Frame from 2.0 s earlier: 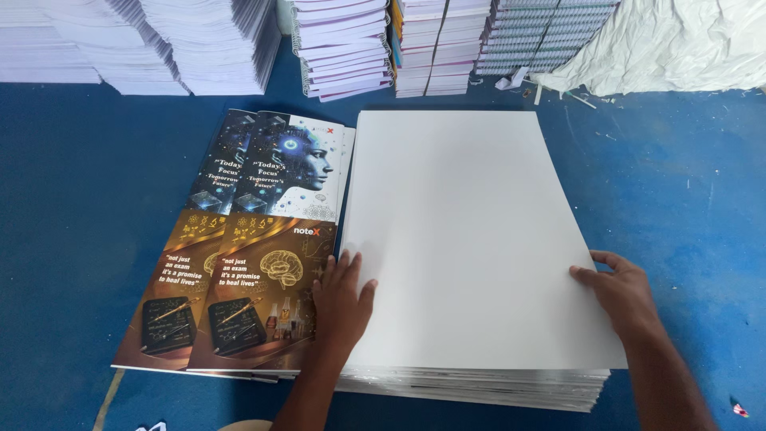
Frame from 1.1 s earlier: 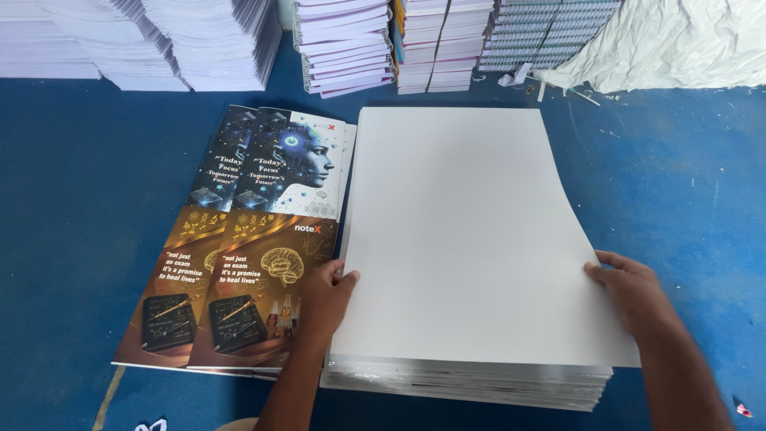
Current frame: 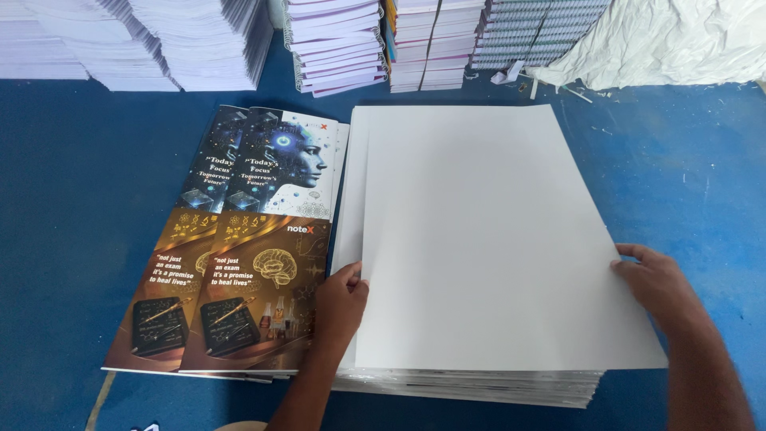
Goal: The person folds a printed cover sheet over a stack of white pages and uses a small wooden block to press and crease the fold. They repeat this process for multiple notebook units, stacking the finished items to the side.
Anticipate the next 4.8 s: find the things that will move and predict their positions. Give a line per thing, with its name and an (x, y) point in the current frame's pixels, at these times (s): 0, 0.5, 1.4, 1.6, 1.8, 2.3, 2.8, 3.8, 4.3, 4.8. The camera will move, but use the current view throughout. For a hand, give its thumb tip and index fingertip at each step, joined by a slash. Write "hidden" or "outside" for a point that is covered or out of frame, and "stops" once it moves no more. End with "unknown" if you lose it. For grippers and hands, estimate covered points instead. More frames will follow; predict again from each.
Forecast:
printed cover sheet with white pages: (491, 235) (510, 235) (521, 238) (518, 239) (511, 239) (500, 237) (509, 235) (492, 213) (477, 208) (465, 209)
left hand: (367, 281)/(360, 259) (384, 281)/(378, 261) (401, 281)/(394, 262) (404, 281)/(396, 262) (405, 283)/(394, 265) (401, 289)/(412, 269) (422, 266)/(409, 287) (415, 270)/(408, 271) (409, 260)/(411, 276) (420, 250)/(410, 283)
right hand: (618, 263)/(620, 256) (648, 255)/(650, 244) (629, 233)/(629, 221) (616, 232)/(620, 221) (597, 228)/(605, 218) (563, 235)/(578, 213) (534, 241)/(529, 218) (479, 257)/(473, 232) (461, 259)/(455, 238) (446, 266)/(438, 243)

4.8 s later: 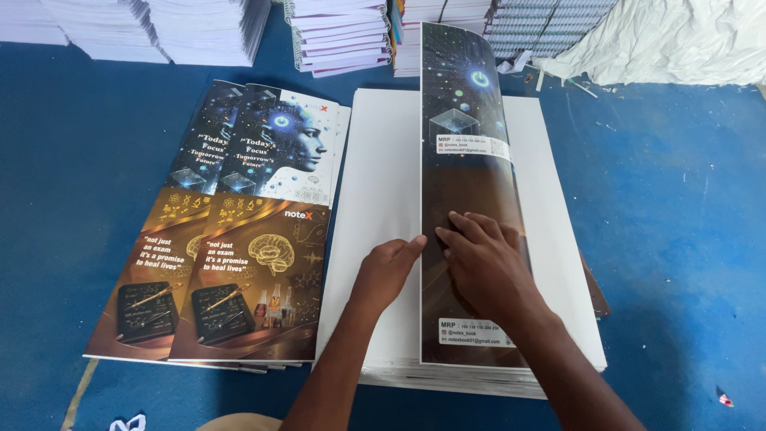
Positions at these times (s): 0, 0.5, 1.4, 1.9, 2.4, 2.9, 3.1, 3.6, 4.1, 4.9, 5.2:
printed cover sheet with white pages: (470, 198) (463, 193) (470, 200) (465, 207) (463, 211) (464, 212) (465, 212) (464, 212) (464, 213) (465, 207) (465, 205)
left hand: (422, 238)/(409, 272) (416, 240)/(415, 257) (420, 244)/(409, 238) (413, 245)/(382, 217) (407, 241)/(387, 217) (407, 240)/(399, 234) (406, 240)/(400, 235) (415, 228)/(415, 214) (431, 239)/(426, 225) (445, 254)/(454, 201) (445, 255)/(453, 202)
right hand: (450, 255)/(442, 232) (458, 242)/(448, 220) (495, 194)/(513, 165) (483, 201)/(511, 165) (475, 207)/(505, 169) (472, 208)/(503, 170) (472, 210)/(504, 171) (470, 210)/(501, 174) (470, 212)/(501, 174) (471, 211)/(500, 181) (472, 213)/(497, 185)

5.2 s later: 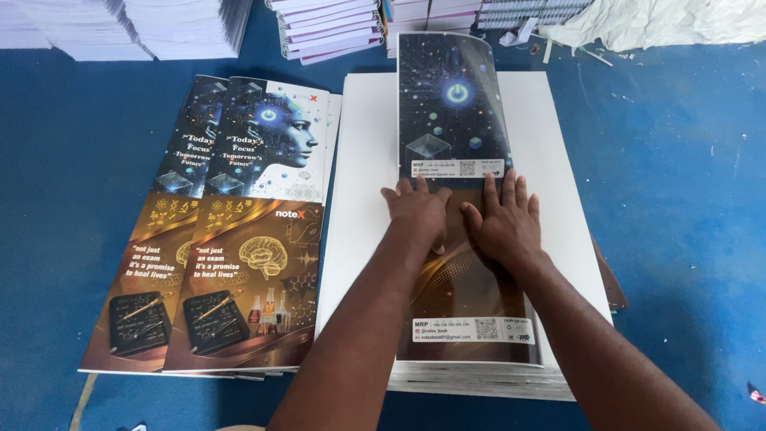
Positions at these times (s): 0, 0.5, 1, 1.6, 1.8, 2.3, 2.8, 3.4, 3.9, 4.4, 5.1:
small dark wooden block: (612, 283) (612, 283) (612, 283) (612, 283) (612, 283) (612, 283) (603, 273) (621, 237) (530, 205) (506, 226) (507, 195)
right hand: (467, 205)/(492, 174) (456, 209)/(493, 172) (468, 206)/(499, 173) (518, 194)/(518, 187) (539, 203)/(535, 196) (605, 233)/(599, 218) (588, 255)/(603, 248) (616, 224)/(625, 204) (529, 220)/(525, 196) (506, 228)/(494, 206) (512, 202)/(505, 184)

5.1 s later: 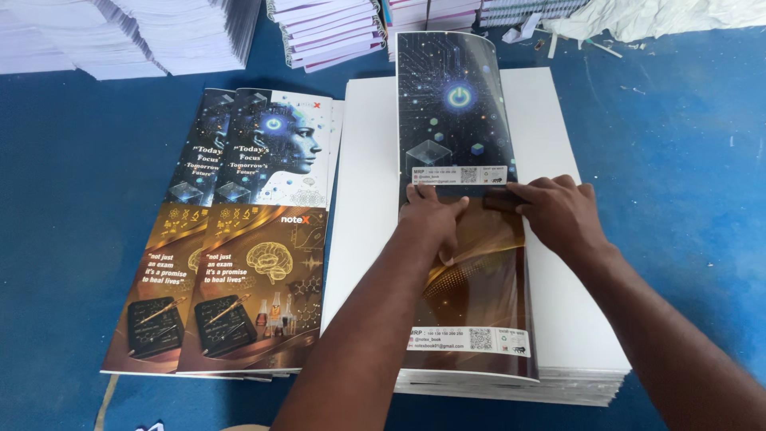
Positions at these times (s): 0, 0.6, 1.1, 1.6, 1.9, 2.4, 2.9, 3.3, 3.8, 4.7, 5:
small dark wooden block: (512, 200) (514, 182) (515, 172) (512, 156) (509, 149) (509, 136) (506, 124) (504, 114) (504, 100) (506, 85) (505, 83)
left hand: (448, 266)/(466, 197) (459, 266)/(466, 198) (460, 263)/(466, 196) (460, 261)/(465, 193) (459, 261)/(463, 194) (459, 259)/(463, 192) stops
right hand: (521, 206)/(513, 188) (521, 189)/(517, 170) (521, 178)/(518, 159) (518, 164)/(514, 143) (516, 158)/(512, 137) (514, 144)/(513, 124) (511, 134)/(511, 116) (511, 124)/(510, 106) (510, 110)/(511, 92) (511, 96)/(515, 80) (511, 94)/(517, 77)

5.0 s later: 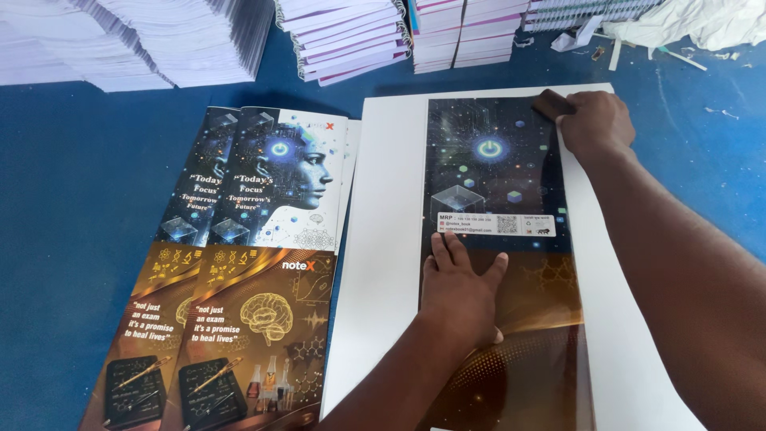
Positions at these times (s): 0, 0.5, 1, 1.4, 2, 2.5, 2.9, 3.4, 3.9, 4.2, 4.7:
small dark wooden block: (557, 108) (559, 108) (553, 132) (555, 153) (554, 176) (557, 193) (559, 206) (559, 220) (561, 235) (561, 245) (564, 267)
right hand: (562, 119)/(570, 98) (559, 118)/(567, 95) (561, 144)/(562, 119) (561, 161)/(562, 136) (560, 185)/(559, 161) (563, 200)/(560, 174) (565, 214)/(561, 188) (564, 230)/(560, 203) (565, 243)/(559, 216) (568, 254)/(559, 226) (571, 275)/(559, 245)

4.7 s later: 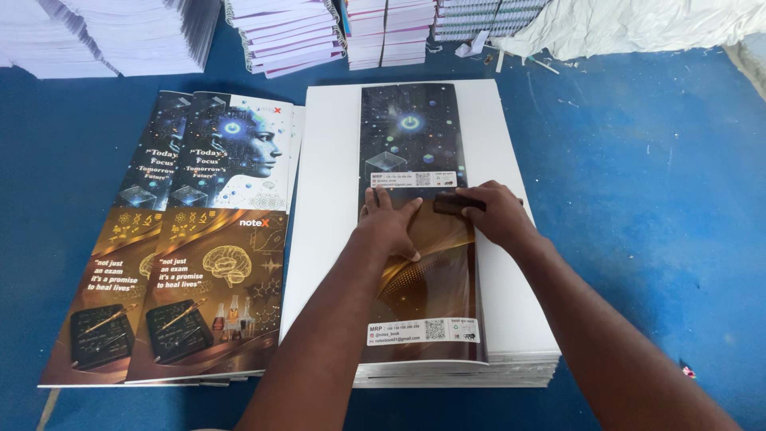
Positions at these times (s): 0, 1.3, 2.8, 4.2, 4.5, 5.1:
small dark wooden block: (462, 206) (463, 228) (465, 263) (466, 302) (467, 312) (475, 331)
right hand: (467, 211)/(459, 190) (467, 234)/(460, 214) (469, 270)/(460, 250) (473, 309)/(454, 293) (474, 321)/(454, 304) (481, 336)/(460, 325)

